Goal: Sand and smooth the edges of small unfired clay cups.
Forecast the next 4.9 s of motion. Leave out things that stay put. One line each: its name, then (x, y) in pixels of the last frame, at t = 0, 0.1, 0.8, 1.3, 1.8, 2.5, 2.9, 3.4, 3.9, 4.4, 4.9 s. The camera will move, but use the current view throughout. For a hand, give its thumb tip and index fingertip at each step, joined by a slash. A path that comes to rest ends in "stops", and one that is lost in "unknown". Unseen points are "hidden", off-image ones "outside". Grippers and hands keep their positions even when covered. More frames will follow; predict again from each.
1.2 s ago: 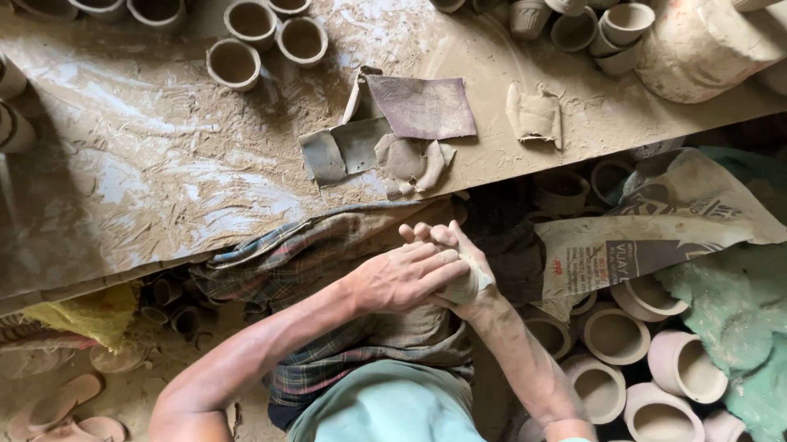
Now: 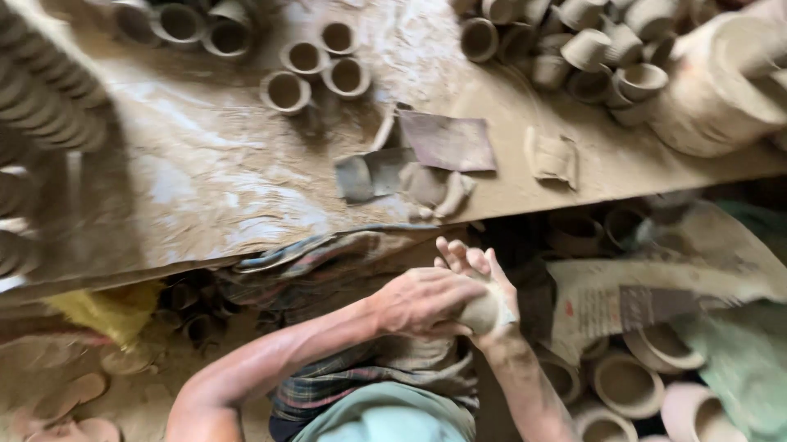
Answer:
small ribbed clay cup: (477, 309) (478, 296) (455, 258) (472, 277) (485, 276) (483, 279) (485, 277) (478, 283) (477, 265) (485, 273) (477, 276)
pale grey sandpaper piece: (503, 316) (498, 306) (493, 280) (508, 285) (504, 269) (496, 259) hidden hidden hidden hidden hidden
left hand: (463, 338)/(488, 296) (477, 332)/(483, 280) (450, 291)/(462, 240) (466, 274)/(480, 269) (484, 297)/(477, 250) (485, 302)/(481, 252) (468, 305)/(493, 262) (469, 310)/(469, 251) (471, 288)/(464, 236) (471, 308)/(479, 254) (442, 297)/(478, 282)
right hand: (492, 248)/(483, 271) (512, 248)/(484, 264) (507, 231)/(501, 251) (542, 243)/(519, 262) (524, 252)/(486, 221) (515, 266)/(492, 226) (522, 275)/(502, 234) (517, 283)/(502, 240) (506, 274)/(504, 214) (522, 282)/(510, 233) (507, 278)/(489, 234)

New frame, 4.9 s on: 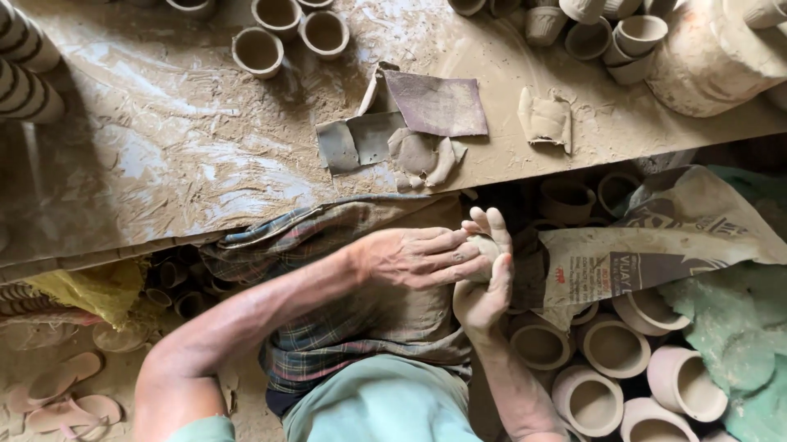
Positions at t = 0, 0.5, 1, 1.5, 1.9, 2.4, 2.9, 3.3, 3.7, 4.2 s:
small ribbed clay cup: (481, 255) (485, 264) (489, 255) (483, 248) (478, 261) (480, 261) (480, 253) (478, 262) (468, 242) (435, 247)
pale grey sandpaper piece: hidden hidden hidden hidden hidden hidden hidden (491, 265) (489, 248) (483, 259)
left hand: (444, 277)/(482, 261) (454, 272)/(475, 229) (482, 271)/(477, 228) (476, 277)/(481, 224) (468, 282)/(473, 237) (472, 273)/(475, 243) (449, 272)/(485, 253) (469, 269)/(475, 253) (435, 264)/(469, 234) (411, 227)/(443, 243)
right hand: (512, 258)/(494, 214) (521, 270)/(501, 225) (532, 258)/(514, 208) (514, 251)/(507, 199) (506, 257)/(495, 212) (514, 266)/(494, 229) (511, 244)/(485, 214) (495, 276)/(481, 237) (517, 218)/(470, 197) (503, 250)/(489, 222)

